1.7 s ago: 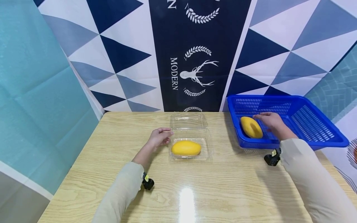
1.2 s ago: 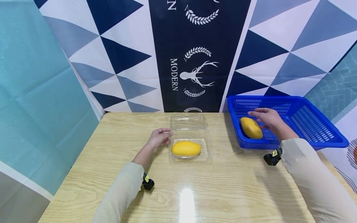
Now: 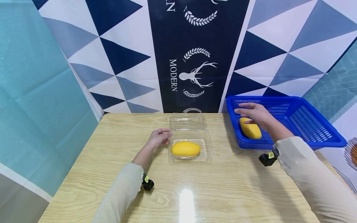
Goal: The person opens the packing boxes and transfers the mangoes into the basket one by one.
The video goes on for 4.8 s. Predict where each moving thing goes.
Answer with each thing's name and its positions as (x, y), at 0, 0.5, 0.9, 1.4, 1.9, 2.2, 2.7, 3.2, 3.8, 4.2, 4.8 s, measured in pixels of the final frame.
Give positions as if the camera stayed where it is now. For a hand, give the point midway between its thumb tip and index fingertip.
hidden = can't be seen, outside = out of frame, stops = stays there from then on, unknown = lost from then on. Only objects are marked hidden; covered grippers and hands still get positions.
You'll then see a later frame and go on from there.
right hand: (243, 107) (235, 110) (230, 111) (222, 117) (215, 122) (213, 124) (208, 127) (203, 130) (198, 134) (196, 136) (192, 141)

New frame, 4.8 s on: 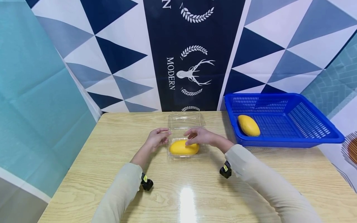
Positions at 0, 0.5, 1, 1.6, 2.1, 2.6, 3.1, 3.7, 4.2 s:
yellow mango: (185, 147) (185, 147) (184, 147) (184, 148) (184, 147) (185, 145) (186, 142) (188, 138) (192, 134)
right hand: (191, 140) (188, 143) (187, 146) (185, 147) (185, 146) (186, 143) (188, 140) (191, 136) (194, 131)

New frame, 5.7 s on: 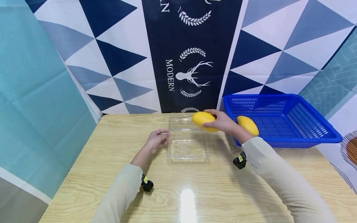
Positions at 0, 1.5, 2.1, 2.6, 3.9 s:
yellow mango: (206, 121) (223, 113) (231, 112) (240, 113) (257, 116)
right hand: (209, 118) (227, 108) (235, 106) (244, 106) (262, 109)

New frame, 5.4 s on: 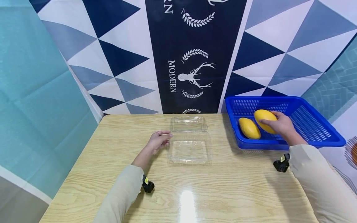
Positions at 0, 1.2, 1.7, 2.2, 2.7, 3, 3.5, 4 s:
yellow mango: (267, 121) (271, 124) (272, 125) (273, 127) (273, 129) (271, 129) stops
right hand: (274, 115) (278, 118) (278, 120) (280, 122) (279, 124) (277, 124) stops

